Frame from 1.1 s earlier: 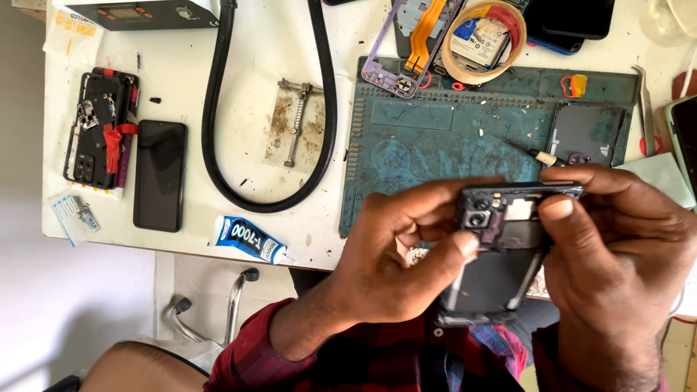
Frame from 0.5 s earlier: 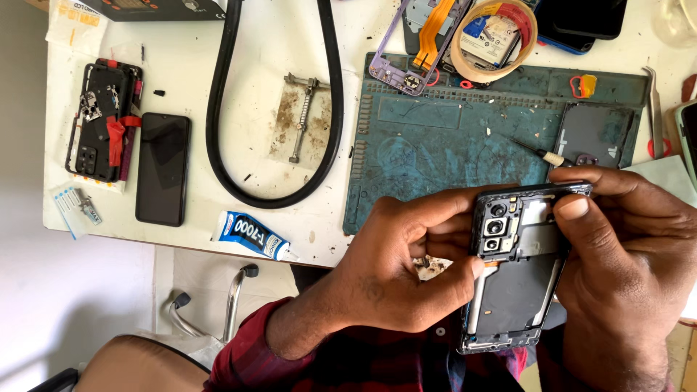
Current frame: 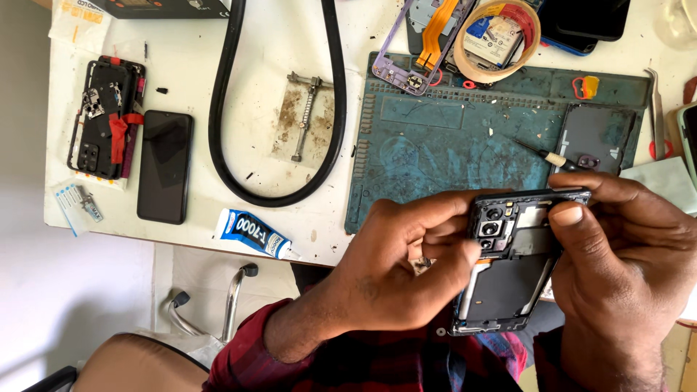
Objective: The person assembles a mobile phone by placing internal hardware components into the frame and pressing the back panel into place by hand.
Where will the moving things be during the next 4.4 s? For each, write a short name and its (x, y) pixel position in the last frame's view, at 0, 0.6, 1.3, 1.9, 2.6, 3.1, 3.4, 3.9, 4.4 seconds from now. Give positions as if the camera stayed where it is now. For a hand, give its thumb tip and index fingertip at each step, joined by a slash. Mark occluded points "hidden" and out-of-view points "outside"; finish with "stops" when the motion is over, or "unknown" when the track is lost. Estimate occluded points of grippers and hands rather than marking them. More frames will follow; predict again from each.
black smartphone with exposed internals: (513, 259) (498, 260) (496, 254) (492, 255) (494, 257) (484, 245) (459, 244) (332, 225) (422, 207)
left hand: (473, 251)/(497, 216) (453, 253)/(486, 205) (466, 249)/(483, 183) (460, 245)/(477, 178) (462, 256)/(487, 207) (447, 242)/(451, 156) (441, 243)/(442, 170) (308, 222)/(291, 170) (409, 217)/(382, 147)
right hand: (563, 200)/(567, 185) (541, 205)/(552, 184) (499, 236)/(531, 157) (495, 238)/(523, 167) (510, 227)/(524, 198) (529, 211)/(528, 174) (483, 219)/(498, 171) (432, 211)/(413, 198) (424, 258)/(443, 182)

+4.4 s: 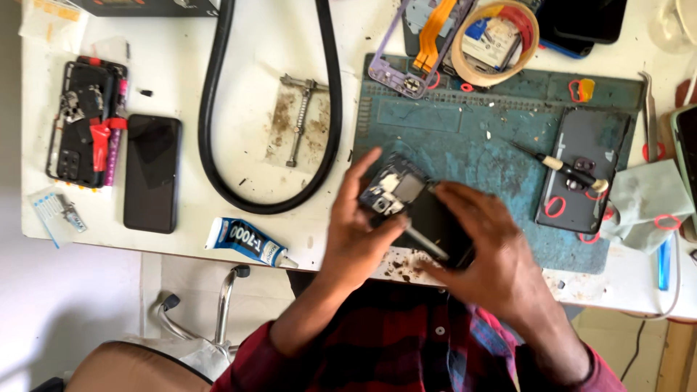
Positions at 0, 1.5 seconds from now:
black smartphone with exposed internals: (419, 211) (441, 203)
left hand: (406, 223)/(378, 152) (349, 20)/outside
right hand: (423, 264)/(441, 186) (571, 193)/(587, 177)

